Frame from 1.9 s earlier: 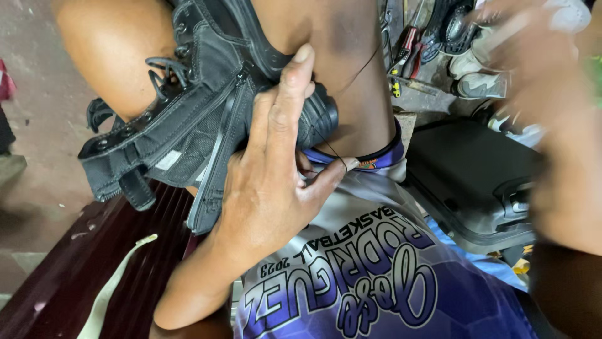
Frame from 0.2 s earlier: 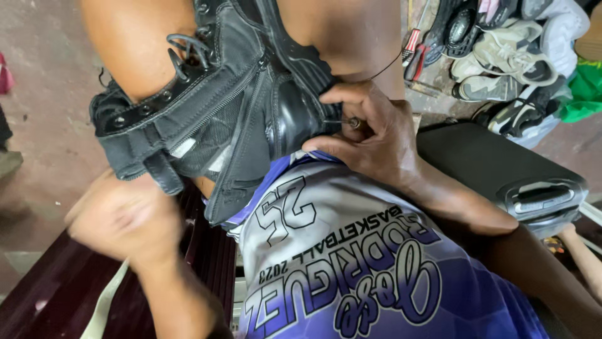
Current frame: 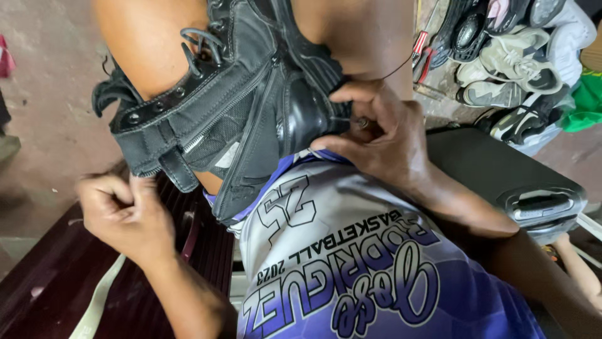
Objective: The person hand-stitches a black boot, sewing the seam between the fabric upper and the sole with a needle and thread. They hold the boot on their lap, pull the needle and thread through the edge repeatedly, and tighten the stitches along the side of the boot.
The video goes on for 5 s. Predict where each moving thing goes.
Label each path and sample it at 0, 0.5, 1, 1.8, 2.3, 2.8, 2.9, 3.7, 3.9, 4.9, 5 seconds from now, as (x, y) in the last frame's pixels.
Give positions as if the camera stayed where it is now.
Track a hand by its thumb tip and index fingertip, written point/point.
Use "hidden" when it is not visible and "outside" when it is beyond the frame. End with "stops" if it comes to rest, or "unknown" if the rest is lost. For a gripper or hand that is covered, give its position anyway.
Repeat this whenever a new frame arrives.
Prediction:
black lace-up boot: (245, 85) (236, 81) (233, 82) (256, 87) (251, 76) (246, 81) (244, 85) (252, 104) (260, 106) (293, 86) (295, 83)
stitching awl with wooden handle: (362, 122) (357, 118) (389, 108) (342, 113) (330, 66) (420, 98) (402, 119) (342, 130) (351, 127) (398, 110) (401, 107)
black thread: (395, 70) (391, 65) (362, 97) (401, 69) (407, 66) (378, 81) (387, 76) (387, 76) (387, 76) (409, 66) (408, 65)
left hand: (139, 169)/(121, 194) (258, 132)/(261, 105) (266, 131)/(267, 127) (280, 136)/(284, 125) (292, 120)/(297, 108) (286, 134)/(286, 98) (292, 138)/(292, 101) (308, 146)/(294, 113) (319, 137)/(292, 106) (172, 203)/(179, 204) (234, 193)/(239, 182)
right hand: (318, 141)/(338, 97) (325, 144)/(335, 95) (344, 156)/(352, 72) (308, 103)/(340, 115) (294, 54)/(327, 71) (431, 70)/(409, 61) (394, 109)/(377, 96) (374, 155)/(353, 131) (371, 153)/(355, 126) (372, 118)/(386, 107) (375, 116)/(389, 104)

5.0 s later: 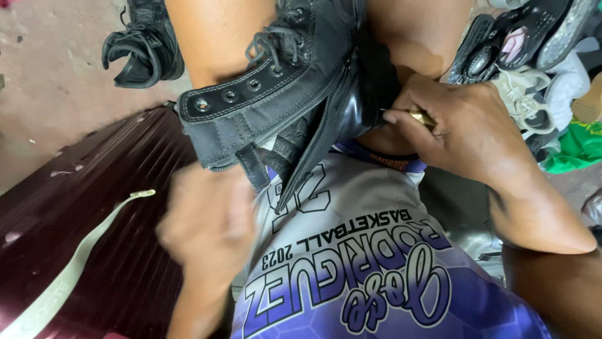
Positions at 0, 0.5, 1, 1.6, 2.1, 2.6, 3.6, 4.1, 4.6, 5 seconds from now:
black lace-up boot: (318, 73) (306, 76) (262, 81) (248, 82) (283, 76) (283, 66) (260, 69) (262, 75) (274, 77) (265, 76)
stitching awl with wooden handle: (417, 117) (407, 119) (354, 124) (346, 124) (417, 112) (493, 100) (381, 125) (351, 131) (352, 134) (354, 137)
black thread: (444, 72) (426, 76) (415, 78) (404, 82) (421, 76) (401, 93) (364, 111) (329, 157) (395, 103) (431, 92)
left hand: (242, 170)/(249, 160) (294, 133)/(294, 119) (243, 126)/(238, 139) (267, 121)/(261, 112) (296, 101)/(291, 103) (295, 94)/(294, 88) (335, 121)/(341, 101) (354, 151)/(353, 52) (361, 155)/(352, 28) (349, 160)/(349, 81)
right hand: (391, 121)/(406, 112) (387, 125)/(399, 112) (359, 130)/(375, 126) (351, 136)/(371, 132) (379, 120)/(385, 111) (440, 108)/(484, 94) (356, 152)/(369, 116) (348, 141)/(357, 129) (495, 86)/(499, 63) (383, 133)/(379, 116)

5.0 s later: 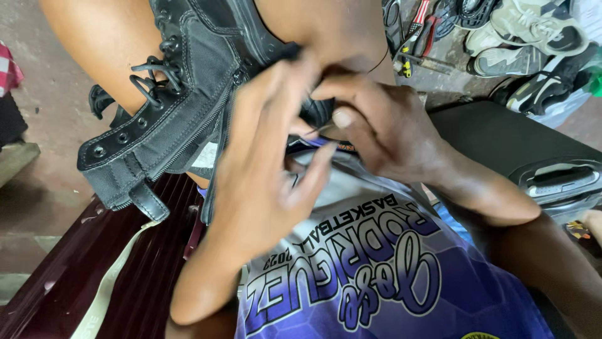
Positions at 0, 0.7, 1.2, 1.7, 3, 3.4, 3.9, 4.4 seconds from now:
black lace-up boot: (212, 94) (228, 84) (230, 87) (243, 83) (245, 83) (235, 87) (220, 95) (221, 92)
stitching awl with wooden handle: (327, 125) (350, 111) (350, 116) (362, 109) (352, 109) (343, 108) (378, 120) (375, 110)
black thread: (378, 64) (384, 61) (384, 64) (393, 60) (398, 60) (381, 60) (357, 109) (326, 110)
left hand: (316, 154)/(282, 80) (244, 130)/(250, 105) (253, 129)/(241, 129) (267, 129)/(280, 105) (131, 192)/(117, 206) (206, 169)/(199, 157) (244, 129)/(246, 111) (245, 138)/(242, 129)
right hand: (356, 113)/(347, 97) (320, 142)/(319, 89) (308, 132)/(320, 87) (315, 128)/(327, 84) (314, 125)/(325, 83) (308, 128)/(315, 87) (342, 143)/(343, 62) (346, 119)/(371, 115)

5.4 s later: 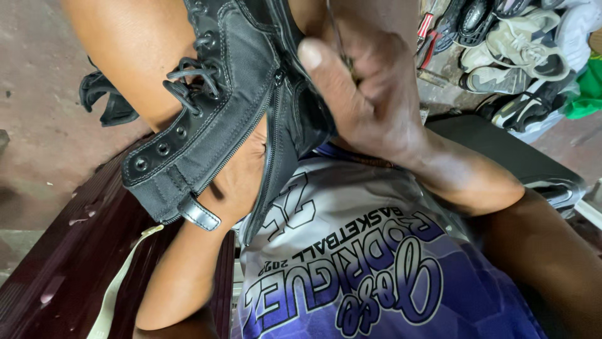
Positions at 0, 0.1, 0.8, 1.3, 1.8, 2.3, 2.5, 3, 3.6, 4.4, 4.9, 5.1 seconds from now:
black lace-up boot: (252, 92) (244, 90) (234, 98) (244, 98) (249, 98) (261, 96) (270, 90) (264, 85) (225, 104) (232, 99) (247, 90) (233, 99)
stitching awl with wooden handle: (348, 64) (345, 58) (350, 124) (333, 113) (353, 108) (371, 103) (381, 96) (377, 95) (317, 118) (375, 93) (413, 76) (447, 81)
black thread: hidden hidden (392, 83) (392, 83) (392, 83) hidden hidden hidden hidden hidden (369, 93) (377, 89)
left hand: (269, 135)/(277, 108) (257, 130)/(266, 103) (274, 129)/(277, 106) (287, 131)/(288, 103) (290, 134)/(265, 131) (184, 189)/(193, 174) (170, 194)/(166, 189) (265, 143)/(267, 132) (236, 134)/(234, 130) (259, 124)/(256, 114) (265, 115)/(258, 104) (241, 160)/(243, 135)
right hand: (310, 65)/(335, 95) (320, 56)/(332, 90) (356, 125)/(340, 109) (370, 129)/(349, 111) (331, 130)/(327, 114) (354, 112)/(365, 99) (362, 105)/(372, 92) (352, 106)/(368, 94) (327, 140)/(338, 122) (332, 128)/(343, 114) (383, 104)/(431, 82) (413, 100)/(454, 88)

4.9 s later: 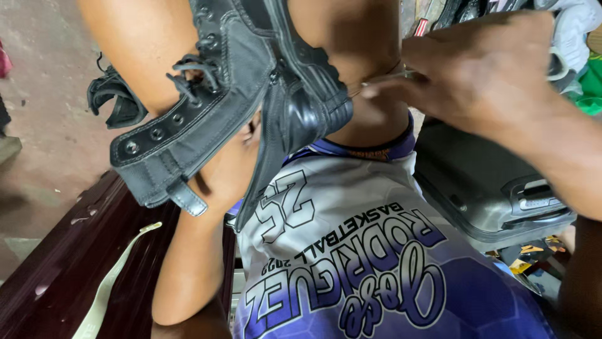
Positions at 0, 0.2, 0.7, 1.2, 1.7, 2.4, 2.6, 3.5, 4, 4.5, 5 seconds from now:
black lace-up boot: (246, 92) (231, 99) (213, 99) (207, 97) (222, 97) (221, 100) (230, 100) (236, 96) (246, 95) (228, 96) (226, 102)
stitching awl with wooden handle: (406, 73) (440, 77) (404, 104) (362, 135) (353, 135) (343, 135) (378, 108) (350, 113) (351, 107) (370, 117) (367, 114)
black thread: (362, 89) (370, 86) (347, 98) (290, 120) (345, 143) (376, 76) (351, 84) (384, 76) (395, 68) (358, 106) (395, 69)
left hand: (264, 116)/(258, 105) (239, 156)/(241, 132) (330, 138)/(328, 116) (292, 122)/(291, 70) (342, 153)/(286, 39) (334, 156)/(292, 58) (240, 231)/(238, 208) (235, 150)/(212, 138) (137, 183)/(131, 210) (245, 133)/(248, 102) (255, 153)/(253, 133)
right hand: (378, 101)/(424, 78) (407, 96)/(448, 84) (356, 115)/(404, 100) (348, 148)/(352, 128) (331, 82)/(334, 57) (363, 128)/(354, 110) (368, 115)/(357, 80) (306, 139)/(315, 88) (310, 134)/(320, 84) (343, 152)/(338, 71) (340, 126)/(358, 104)

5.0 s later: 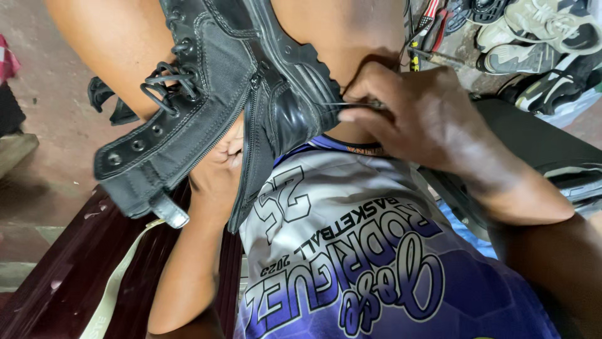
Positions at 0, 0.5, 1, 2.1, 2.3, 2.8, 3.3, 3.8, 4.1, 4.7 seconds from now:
black lace-up boot: (228, 94) (235, 97) (249, 97) (234, 95) (230, 97) (243, 98) (242, 94) (260, 92) (242, 93) (221, 100)
stitching awl with wooden handle: (373, 105) (408, 93) (334, 64) (345, 103) (338, 107) (326, 99) (347, 92) (369, 85) (357, 86) (309, 102)
black thread: (403, 55) (341, 51) hidden (366, 39) (366, 39) (366, 39) (366, 39) (388, 16) (402, 2) (381, 24)
left hand: (259, 146)/(256, 125) (260, 145)/(260, 129) (268, 148)/(257, 151) (268, 126)/(258, 108) (266, 126)/(255, 95) (278, 130)/(271, 113) (281, 126)/(259, 119) (150, 203)/(170, 208) (163, 196)/(158, 190) (223, 149)/(214, 140)
right hand: (344, 118)/(363, 94) (411, 68)/(396, 92) (295, 64)/(325, 91) (375, 104)/(353, 93) (358, 110)/(332, 94) (360, 121)/(340, 95) (314, 103)/(318, 95) (341, 93)/(355, 83) (328, 94)/(343, 82) (313, 109)/(332, 97)

